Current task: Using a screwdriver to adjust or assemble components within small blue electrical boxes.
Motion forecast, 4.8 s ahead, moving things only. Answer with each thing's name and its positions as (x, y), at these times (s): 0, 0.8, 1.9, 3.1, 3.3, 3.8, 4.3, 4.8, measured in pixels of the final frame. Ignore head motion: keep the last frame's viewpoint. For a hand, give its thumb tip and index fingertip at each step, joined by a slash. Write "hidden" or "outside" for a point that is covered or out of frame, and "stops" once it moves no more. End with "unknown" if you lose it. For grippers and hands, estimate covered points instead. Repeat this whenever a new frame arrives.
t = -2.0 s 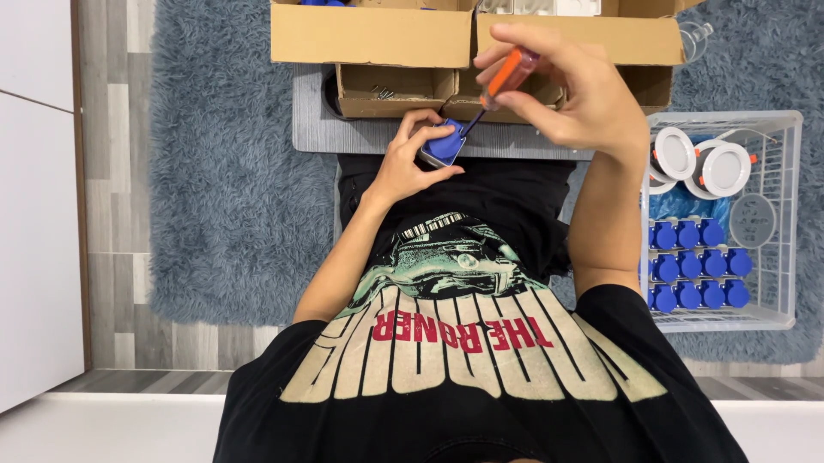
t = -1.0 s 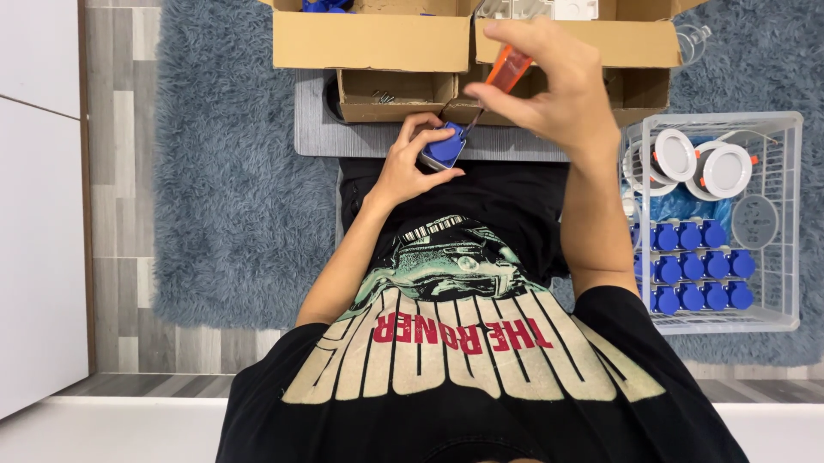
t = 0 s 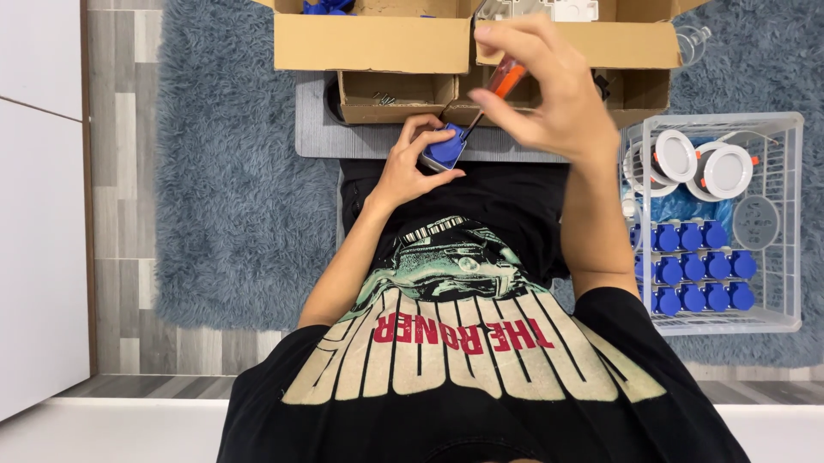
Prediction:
orange-handled screwdriver: (494, 93) (487, 103) (483, 92) (495, 91) (495, 93) (494, 94) (528, 66) (473, 81)
right hand: (474, 92)/(478, 32) (496, 114)/(471, 65) (459, 87)/(475, 33) (471, 90)/(491, 39) (462, 81)/(490, 30) (473, 91)/(487, 41) (540, 56)/(608, 3) (478, 87)/(506, 57)

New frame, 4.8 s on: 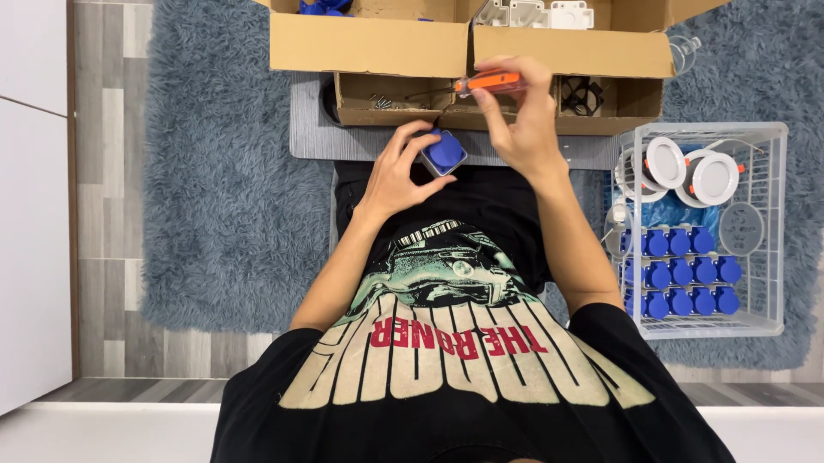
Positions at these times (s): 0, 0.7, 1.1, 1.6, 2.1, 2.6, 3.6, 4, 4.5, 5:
orange-handled screwdriver: (471, 85) (475, 95) (507, 84) (534, 88) (543, 86) (541, 87) (547, 100) (545, 112) (557, 112) (525, 104)
small metal screw: hidden hidden (407, 98) (405, 96) (399, 90) (399, 90) (415, 113) (424, 136) (458, 163) hidden
left hand: (451, 178)/(435, 136) (444, 171)/(438, 133) (428, 149)/(411, 115) (407, 110)/(408, 88) (397, 95)/(398, 87) (400, 96)/(399, 82) (408, 124)/(410, 112) (418, 146)/(417, 135) (446, 175)/(451, 138) (446, 176)/(449, 138)
right hand: (475, 91)/(504, 62) (477, 99)/(504, 66) (524, 82)/(570, 56) (576, 86)/(631, 64) (588, 84)/(647, 63) (588, 86)/(645, 63) (588, 96)/(657, 68) (582, 116)/(644, 81) (584, 99)/(667, 41) (533, 94)/(582, 45)

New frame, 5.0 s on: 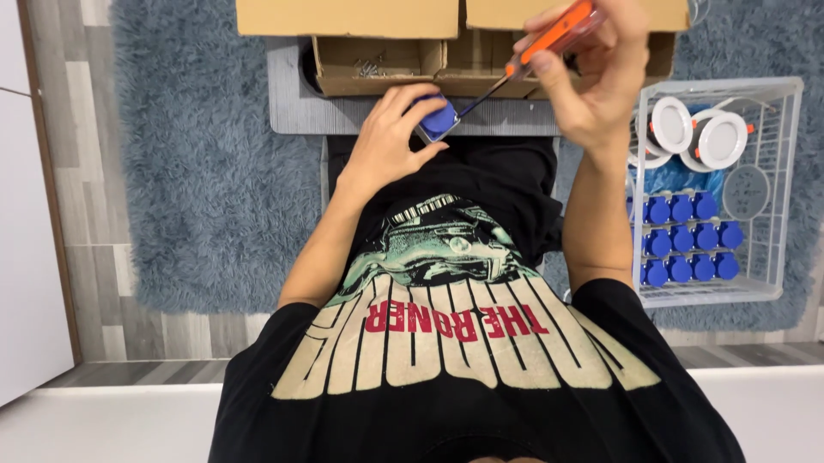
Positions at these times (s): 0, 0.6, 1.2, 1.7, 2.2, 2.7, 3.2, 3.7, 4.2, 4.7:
orange-handled screwdriver: (525, 60) (504, 63) (501, 66) (502, 60) (496, 76) (500, 65) (495, 67) (496, 79) (500, 63) (493, 80)
right hand: (534, 49)/outside (511, 70)/outside (503, 78)/outside (473, 60)/outside (503, 94)/(501, 16) (464, 65)/outside (476, 71)/(489, 6) (519, 85)/(493, 11) (459, 49)/outside (494, 91)/(498, 18)

